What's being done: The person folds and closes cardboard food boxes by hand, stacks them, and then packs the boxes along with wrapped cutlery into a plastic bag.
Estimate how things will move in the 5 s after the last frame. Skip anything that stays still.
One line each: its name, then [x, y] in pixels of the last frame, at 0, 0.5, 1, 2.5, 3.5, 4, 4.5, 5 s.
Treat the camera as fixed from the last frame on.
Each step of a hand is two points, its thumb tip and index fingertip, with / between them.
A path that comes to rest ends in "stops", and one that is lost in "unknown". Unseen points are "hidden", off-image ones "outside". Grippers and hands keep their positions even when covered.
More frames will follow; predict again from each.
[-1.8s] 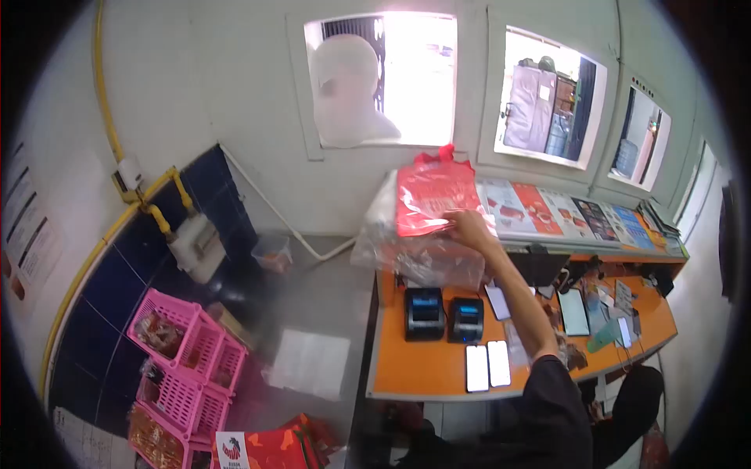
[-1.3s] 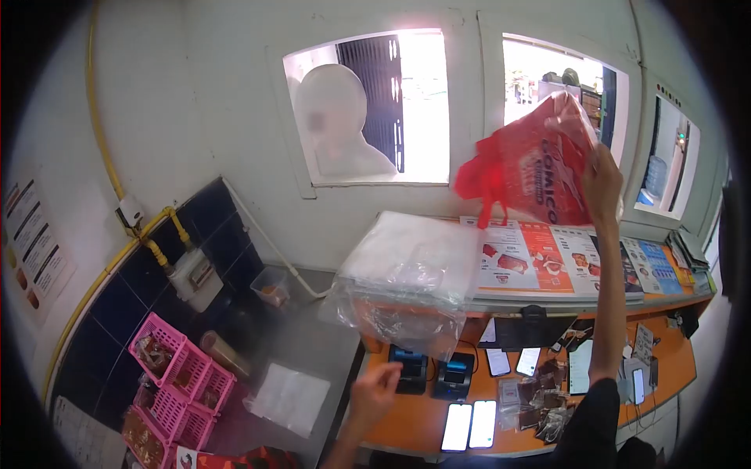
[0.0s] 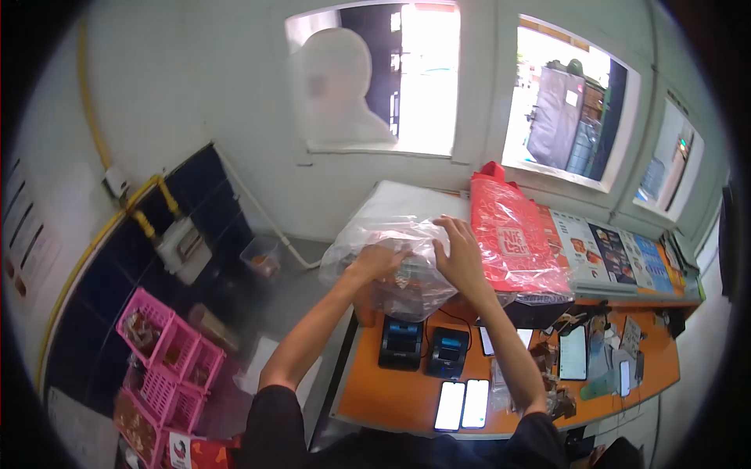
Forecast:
clear plastic bag: hidden hidden [354, 321] outside outside outside outside outside
left hand: [403, 256]/[403, 249] [410, 254]/[410, 244] [412, 342]/[403, 344] outside outside outside outside outside
right hand: [440, 236]/[441, 225] [398, 277]/[387, 273] [432, 268]/[411, 268] outside outside outside outside outside

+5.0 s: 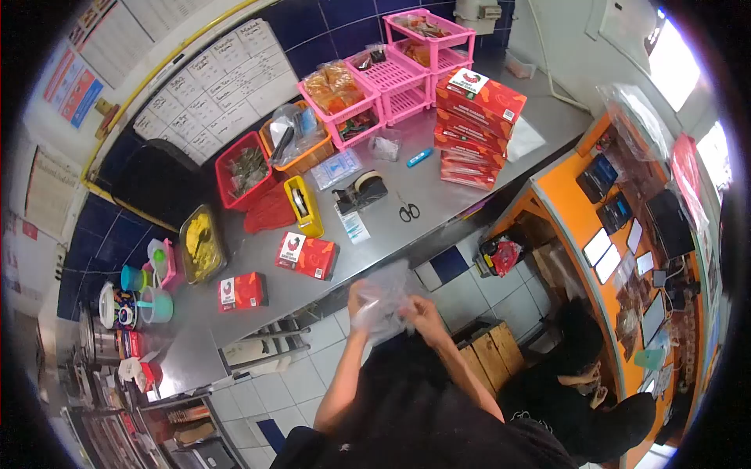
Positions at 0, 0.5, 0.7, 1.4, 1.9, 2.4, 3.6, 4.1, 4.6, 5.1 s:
clear plastic bag: [383, 300] [381, 314] [350, 336] [302, 292] [397, 351] [346, 345] [206, 320] [220, 309] [222, 306] [219, 299]
red cardboard food box: [242, 292] [242, 292] [242, 292] [242, 292] [242, 292] [267, 309] [241, 296] [269, 287] stops
red cardboard food box: [307, 256] [307, 256] [307, 256] [307, 256] [307, 256] [307, 256] [307, 256] [307, 256] [310, 256] [244, 337]
left hand: [377, 294]/[370, 284] [337, 333]/[337, 339] [315, 336]/[312, 337] [245, 328]/[235, 318] [253, 328]/[250, 321] [252, 330]/[250, 301] [240, 305]/[216, 283] [222, 299]/[227, 287] [296, 270]/[303, 237] [223, 328]/[231, 297]
right hand: [401, 308]/[406, 309] [432, 290]/[438, 298] [408, 317]/[411, 308] [380, 324]/[383, 321] [422, 343]/[422, 346] [364, 343]/[371, 339] [239, 322]/[239, 314] [262, 313]/[255, 314] [242, 331]/[246, 338] [256, 305]/[251, 301]

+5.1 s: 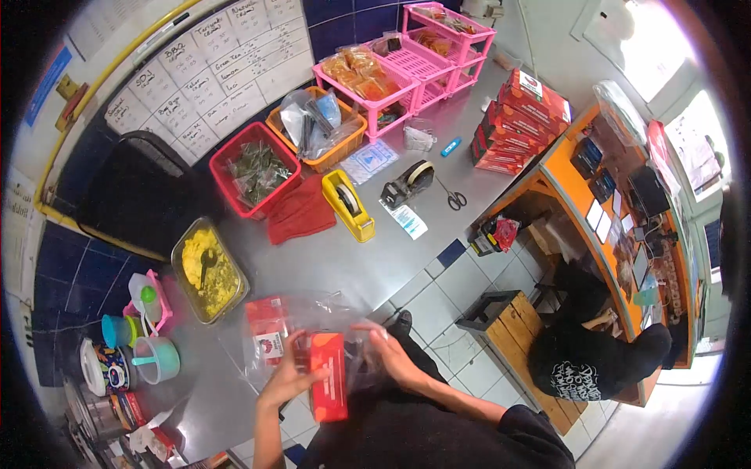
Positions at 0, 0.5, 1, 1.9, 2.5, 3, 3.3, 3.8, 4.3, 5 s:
clear plastic bag: [305, 340] [295, 338] [285, 337] [322, 294] [401, 218] [353, 253] [361, 271] [416, 246] [410, 249] [371, 279]
red cardboard food box: [327, 375] [309, 317] [345, 284] [345, 284] [345, 284] [345, 284] [345, 284] [345, 284] [345, 284] hidden
red cardboard food box: [539, 96] [539, 96] [539, 96] [539, 96] [539, 96] [539, 96] [539, 96] [539, 96] [569, 76] [358, 273]
left hand: [330, 375]/[308, 332] [321, 305]/[283, 297] [253, 378]/[238, 381] [284, 331]/[276, 321] [295, 324]/[276, 321] [296, 330]/[291, 330] [317, 349]/[302, 341] [562, 122]/[571, 101] [578, 104]/[571, 43] [370, 257]/[321, 270]
right hand: [373, 331]/[352, 329] [348, 380]/[345, 387] [364, 284]/[357, 305] [353, 288]/[344, 297] [401, 242]/[383, 244] [422, 228]/[405, 232] [429, 225]/[410, 232] [431, 262]/[422, 278] [422, 243]/[416, 253] [441, 321]/[409, 312]

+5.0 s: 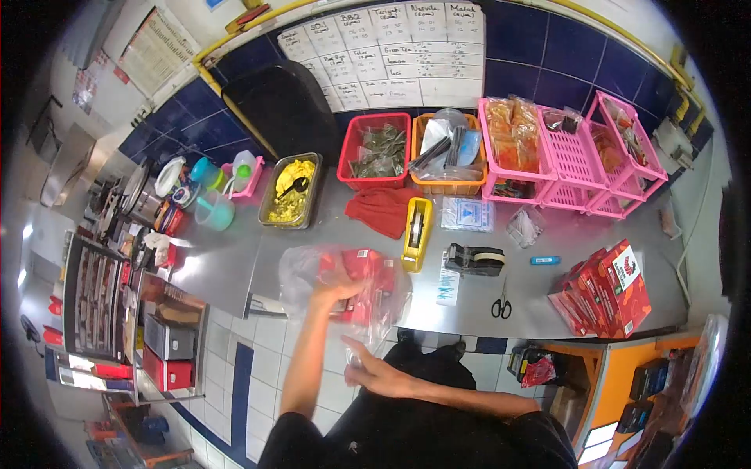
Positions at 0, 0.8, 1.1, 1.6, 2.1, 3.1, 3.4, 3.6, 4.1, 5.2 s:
clear plastic bag: [343, 293] [398, 308] [417, 325] [336, 289] [331, 279] [398, 304] [424, 329] [430, 316] [354, 279] [383, 312]
red cardboard food box: [361, 285] [498, 331] hidden hidden hidden hidden hidden hidden hidden hidden
red cardboard food box: [620, 287] [620, 287] [624, 295] [484, 317] [357, 275] [320, 280] stops
red cardboard food box: [596, 295] [596, 295] [596, 295] [596, 295] [596, 295] [596, 295] [610, 300] [611, 295] [339, 324] [368, 285]
left hand: [373, 282]/[343, 259] [520, 284]/[519, 276] [615, 299]/[647, 287] [477, 370]/[520, 262] [355, 271]/[344, 260] [508, 289]/[505, 274] [600, 312]/[627, 297] [604, 314]/[629, 285] [347, 324]/[353, 276] [565, 308]/[570, 290]
right hand: [349, 364]/[344, 338] [386, 314]/[381, 286] [400, 330]/[390, 314] [433, 298]/[412, 296] [346, 320]/[344, 295] [387, 318]/[373, 325] [414, 327]/[400, 336] [415, 335]/[403, 329] [413, 301]/[404, 281] [409, 309]/[395, 298]

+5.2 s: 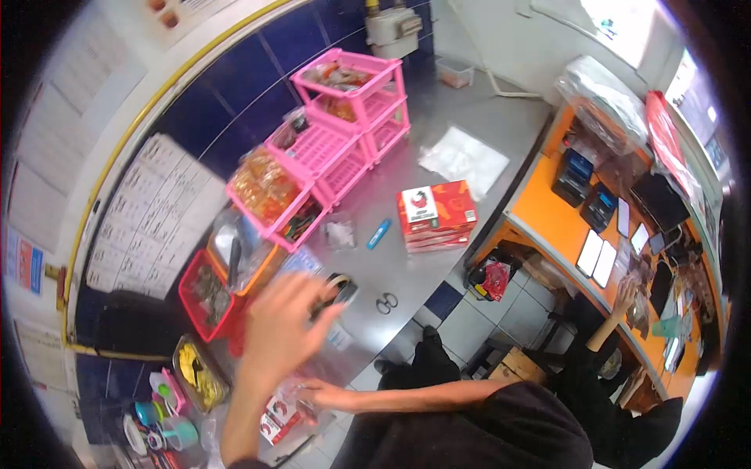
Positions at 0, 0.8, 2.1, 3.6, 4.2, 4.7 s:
clear plastic bag: [279, 413] [266, 411] [236, 427] [243, 408] [235, 415] [242, 407]
red cardboard food box: [437, 208] [407, 244] [249, 416] [251, 410] stops
red cardboard food box: [437, 236] [437, 236] [437, 236] [267, 386] [253, 389] [262, 396]
left hand: [338, 311]/[324, 298] [414, 274]/[409, 191] [253, 410]/[219, 410] [280, 415]/[227, 348] [259, 402]/[226, 388] [221, 452]/[216, 456]
right hand: [291, 396]/[279, 396] [310, 377]/[308, 390] [245, 445]/[234, 438] [305, 356]/[295, 362] [250, 441]/[230, 404] [242, 418]/[228, 391]

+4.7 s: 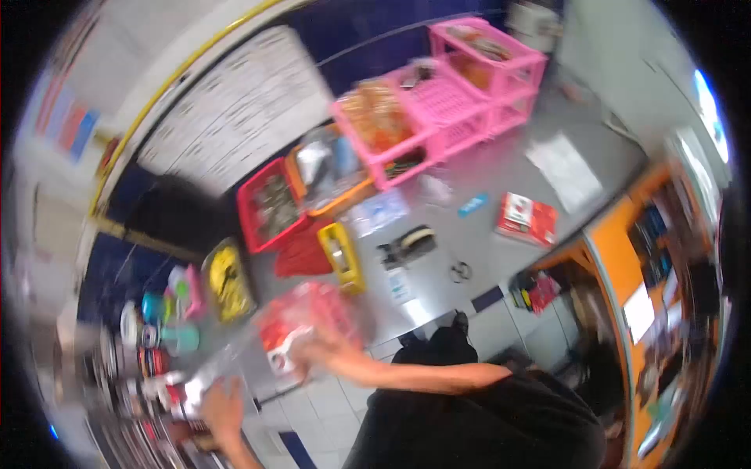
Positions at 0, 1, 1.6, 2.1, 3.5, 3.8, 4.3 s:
clear plastic bag: [293, 334] [333, 330] [281, 342] [262, 352] [292, 349] [320, 355] [320, 355]
red cardboard food box: [527, 219] [515, 215] [272, 363] [263, 354] [289, 356] stops
left hand: [237, 376]/[226, 378] [515, 246]/[512, 165] [267, 373]/[250, 341] [275, 358]/[234, 337] [229, 411]/[219, 407] [220, 317]/[241, 310] [267, 331]/[287, 328]
right hand: [297, 347]/[287, 312] [351, 340]/[346, 345] [284, 335]/[275, 315] [274, 360]/[265, 332] [260, 362]/[265, 353] [392, 292]/[383, 295] [379, 296]/[378, 307]

